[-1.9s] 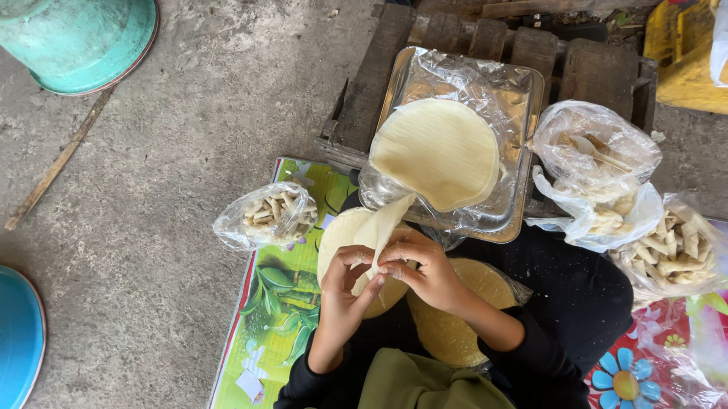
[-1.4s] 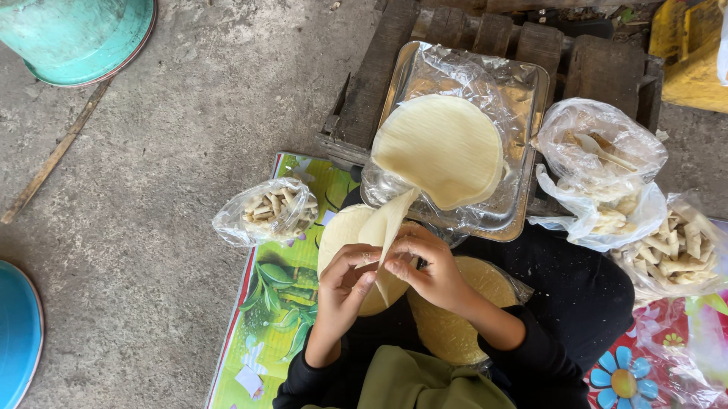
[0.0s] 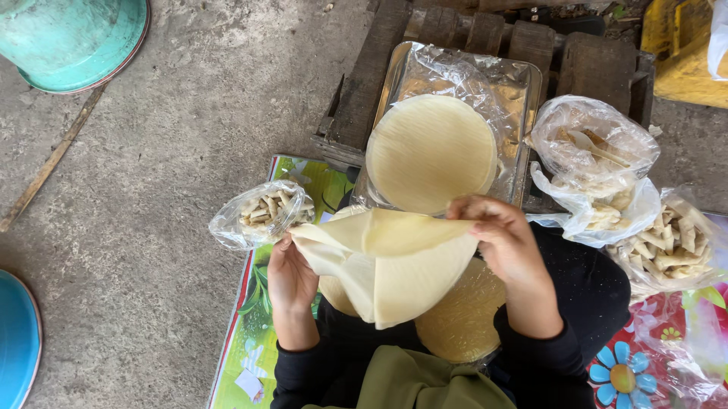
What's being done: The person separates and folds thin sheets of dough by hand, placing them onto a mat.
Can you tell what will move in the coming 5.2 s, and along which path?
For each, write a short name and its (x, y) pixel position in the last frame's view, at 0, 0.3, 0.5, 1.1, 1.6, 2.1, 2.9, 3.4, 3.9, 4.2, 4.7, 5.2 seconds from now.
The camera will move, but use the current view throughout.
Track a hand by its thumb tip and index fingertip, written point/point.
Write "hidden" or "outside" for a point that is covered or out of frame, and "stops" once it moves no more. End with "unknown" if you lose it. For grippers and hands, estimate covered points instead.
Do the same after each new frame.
thin round dough sheet: (423, 259) (440, 257) (437, 242) (432, 235) (433, 231) (431, 232) (451, 248) (471, 252) (472, 226) (498, 292) (485, 286) (526, 290)
thin round dough sheet: (336, 259) (340, 237) (361, 224) (384, 248) (395, 254) hidden hidden (422, 259) (426, 252) (419, 255) (402, 263) (418, 253)
left hand: (285, 237)/(295, 225) (292, 236)/(301, 225) (335, 229)/(338, 218) (391, 217)/(376, 196) (409, 235)/(378, 195) (420, 244)/(381, 196) (435, 233)/(397, 188) (426, 227)/(397, 193) (420, 215)/(394, 178) (423, 240)/(389, 187) (414, 236)/(428, 209) (434, 222)/(431, 207)
right hand: (473, 229)/(473, 231) (490, 228)/(488, 229) (455, 234)/(457, 236) (460, 206)/(458, 195) (432, 217)/(437, 194) (439, 216)/(444, 205) (451, 243)/(452, 227) (480, 203)/(487, 198) (481, 173)/(487, 165) (435, 223)/(437, 204) (484, 221)/(479, 203) (488, 201)/(499, 169)

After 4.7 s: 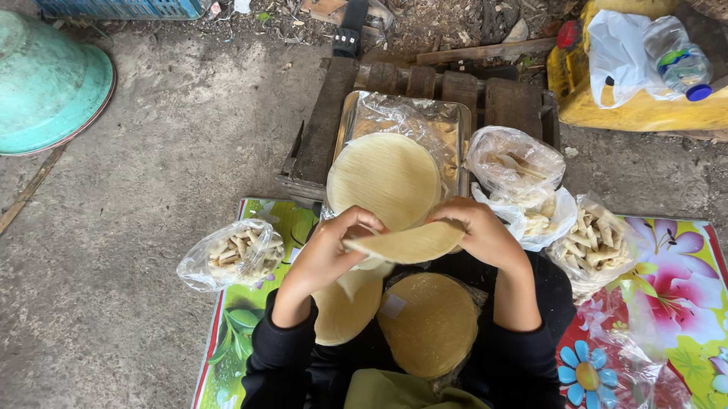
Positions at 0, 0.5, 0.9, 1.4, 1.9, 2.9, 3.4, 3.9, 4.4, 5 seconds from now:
thin round dough sheet: (409, 242) (443, 228) (437, 227) (417, 220) (364, 183) (363, 179) (392, 139) stops
thin round dough sheet: (362, 273) (376, 263) (367, 253) (344, 242) (290, 211) (237, 261) (305, 258) (365, 235) (364, 209) (372, 196)
left hand: (371, 249)/(380, 223) (387, 235)/(383, 222) (371, 235)/(368, 227) (327, 233)/(327, 231) (243, 231)/(250, 232) (201, 266)/(200, 262) (248, 271)/(262, 234) (311, 239)/(308, 218) (321, 234)/(313, 215) (352, 238)/(348, 230)
right hand: (430, 233)/(424, 218) (428, 213)/(435, 186) (430, 219)/(436, 210) (406, 202)/(407, 206) (383, 152)/(388, 149) (398, 139)/(402, 131) (363, 239)/(344, 238) (411, 221)/(409, 198) (404, 214)/(411, 184) (362, 239)/(358, 230)

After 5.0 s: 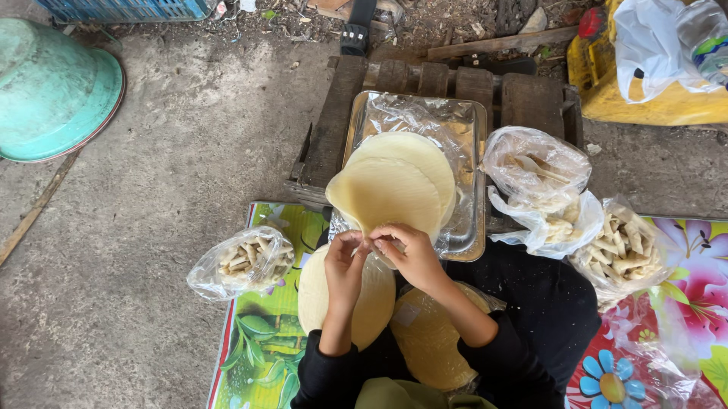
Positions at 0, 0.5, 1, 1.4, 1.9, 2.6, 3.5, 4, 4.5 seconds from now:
thin round dough sheet: (387, 199) (389, 201) (389, 199) (389, 201) (389, 202) (376, 217) (387, 230) (407, 226) (427, 236)
thin round dough sheet: hidden hidden hidden hidden hidden hidden (353, 238) (335, 231) (332, 240)
left hand: (367, 243)/(363, 235) (367, 246)/(368, 237) (370, 247)/(368, 241) (369, 249)/(369, 245) (362, 246)/(364, 242) (350, 257)/(348, 252) (342, 250)/(342, 247) (295, 247)/(301, 241) (283, 228)/(291, 224)
right hand: (377, 244)/(373, 235) (377, 246)/(375, 239) (378, 246)/(375, 242) (378, 249)/(376, 247) (384, 242)/(386, 238) (389, 239)/(388, 234) (404, 224)/(402, 229) (454, 219)/(445, 218) (485, 211)/(471, 209)

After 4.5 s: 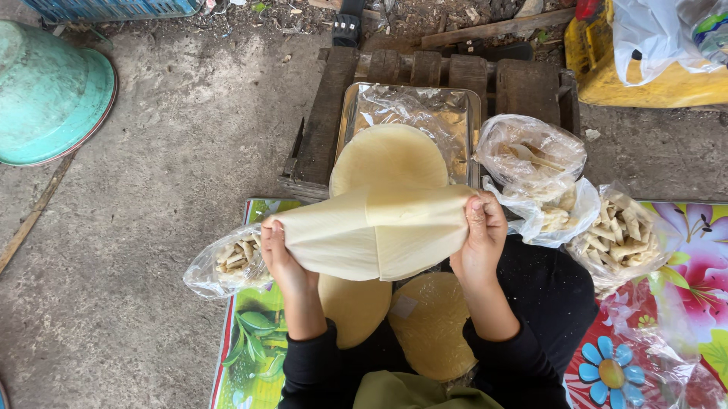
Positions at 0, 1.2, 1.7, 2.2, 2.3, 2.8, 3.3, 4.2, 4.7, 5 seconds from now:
thin round dough sheet: (421, 229) (561, 218) (546, 216) (546, 218) (540, 218) (474, 204) (453, 214) (381, 180) stops
thin round dough sheet: (326, 236) (246, 207) (360, 174) (385, 177) (384, 178) (388, 181) (388, 181) hidden hidden hidden
left hand: (276, 226)/(284, 221) (207, 167)/(211, 161) (395, 155)/(391, 151) (433, 168)/(429, 161) (436, 169)/(429, 160) (468, 238)/(456, 210) (431, 234)/(429, 225) (401, 224)/(399, 220) (357, 240)/(351, 231) (303, 283)/(303, 273)
right hand: (479, 202)/(465, 200) (625, 193)/(613, 195) (615, 189)/(603, 200) (597, 190)/(588, 195) (596, 192)/(587, 197) (475, 211)/(469, 201) (464, 217)/(463, 210) (428, 193)/(431, 191) (436, 199)/(448, 198) (412, 222)/(414, 218)

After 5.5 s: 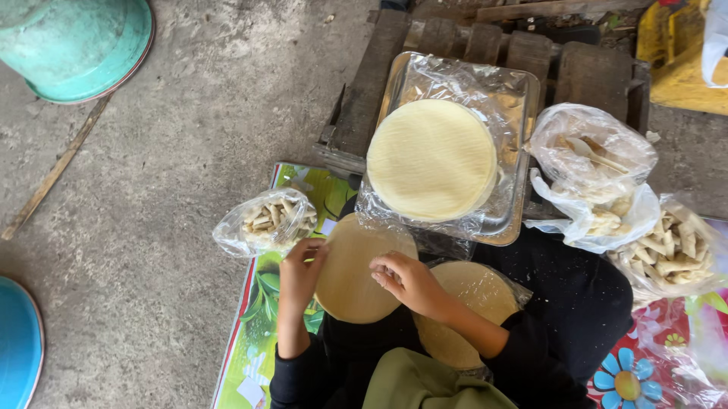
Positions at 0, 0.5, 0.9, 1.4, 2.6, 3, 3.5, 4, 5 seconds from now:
thin round dough sheet: (362, 269) (361, 257) (371, 254) (394, 297) (387, 241) (388, 246) (389, 249) (382, 274) (223, 180)
layered round dough sheets: hidden (364, 263) (373, 260) (397, 300) (397, 251) (398, 256) (403, 259) (426, 282) (617, 255)
left hand: (325, 247)/(323, 242) (352, 264)/(349, 258) (363, 267)/(367, 254) (352, 252)/(347, 240) (410, 297)/(392, 270) (391, 279)/(386, 266) (389, 261)/(388, 258) (371, 254)/(367, 263) (248, 157)/(256, 157)
right hand: (375, 277)/(374, 266) (381, 263)/(371, 262) (378, 260)/(379, 261) (404, 295)/(396, 288) (410, 274)/(407, 273) (407, 273)/(407, 272) (424, 267)/(417, 267) (463, 271)/(457, 269) (687, 212)/(659, 181)

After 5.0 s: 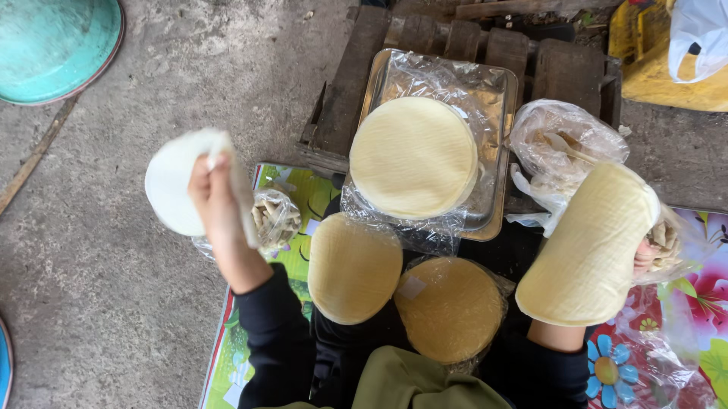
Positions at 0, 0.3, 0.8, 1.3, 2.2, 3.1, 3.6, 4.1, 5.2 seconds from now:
thin round dough sheet: (193, 182) (367, 139) (431, 144) (451, 142) stops
layered round dough sheets: (589, 244) (560, 237) (539, 240) (522, 259) (417, 201) (437, 224) (430, 218) (438, 234) (462, 205)
left hand: (222, 157)/(231, 157) (421, 119)/(410, 122) (468, 138)/(453, 148) (470, 168)/(466, 166) (372, 189)/(377, 187) (397, 217)/(407, 221) (401, 202)/(413, 195) (378, 193)/(385, 188) (325, 185)/(333, 183)
right hand: (653, 201)/(627, 172) (616, 196)/(586, 166) (584, 223)/(553, 193) (568, 231)/(539, 205) (419, 215)/(420, 193) (472, 222)/(465, 224) (469, 208)/(457, 193) (511, 200)/(489, 199) (584, 189)/(554, 173)

